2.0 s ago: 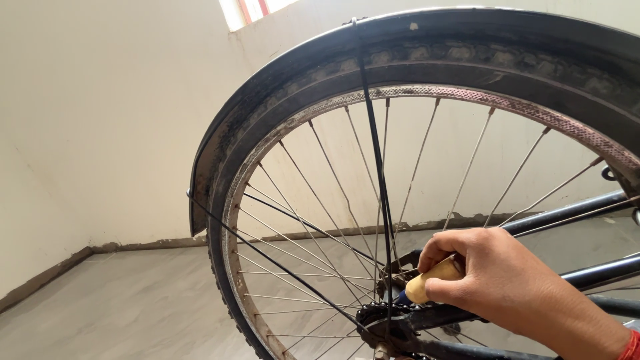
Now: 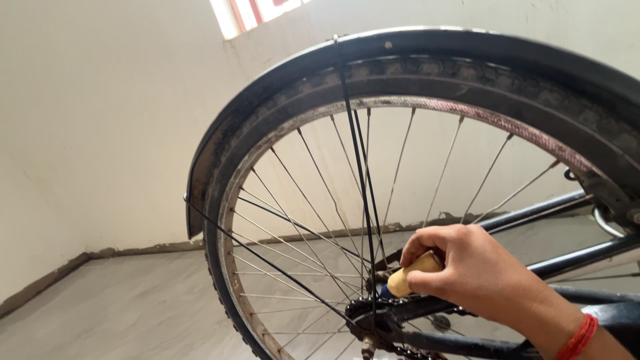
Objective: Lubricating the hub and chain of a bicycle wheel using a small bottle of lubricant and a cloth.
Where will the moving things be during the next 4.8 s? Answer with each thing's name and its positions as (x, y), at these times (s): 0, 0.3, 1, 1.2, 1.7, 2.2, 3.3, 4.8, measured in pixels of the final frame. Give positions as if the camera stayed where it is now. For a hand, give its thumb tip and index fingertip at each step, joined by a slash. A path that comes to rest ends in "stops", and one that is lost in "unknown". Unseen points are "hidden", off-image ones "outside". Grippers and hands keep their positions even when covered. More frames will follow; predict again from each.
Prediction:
small yellow lubricant bottle with blue nozzle: (410, 277) (409, 275) (414, 259) (418, 262) (421, 259) (473, 260) (466, 293) outside
stained crumpled cloth: hidden hidden outside outside outside (398, 352) outside (627, 302)
right hand: (411, 277)/(408, 270) (408, 275)/(408, 269) (414, 265)/(415, 253) (419, 266)/(424, 252) (427, 266)/(434, 254) (489, 266)/(501, 263) (500, 308)/(473, 257) outside

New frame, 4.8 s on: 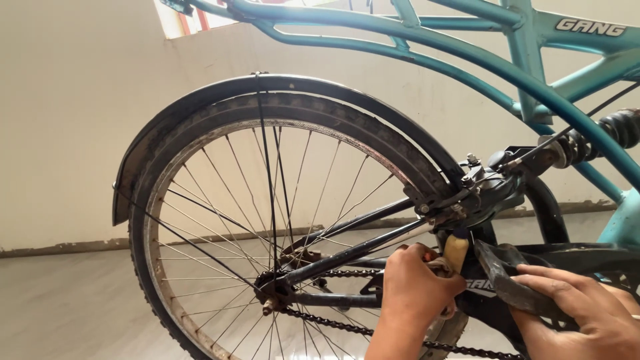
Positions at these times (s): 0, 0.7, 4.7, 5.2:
small yellow lubricant bottle with blue nozzle: (456, 251) (456, 264) (366, 255) (361, 253)
black bicycle pedal: (520, 285) (522, 299) hidden hidden
right hand: (510, 307)/(519, 285) (527, 339)/(527, 312) (364, 278)/(373, 252) (359, 278)/(371, 253)

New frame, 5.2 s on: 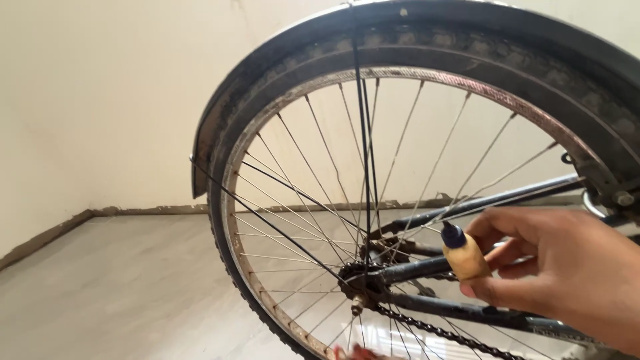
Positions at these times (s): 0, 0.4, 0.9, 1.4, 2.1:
small yellow lubricant bottle with blue nozzle: (464, 256) (454, 253) (455, 251) (454, 249) (465, 241)
right hand: (464, 291)/(477, 256) (453, 281)/(466, 249) (450, 285)/(467, 254) (451, 282)/(467, 250) (455, 276)/(467, 236)

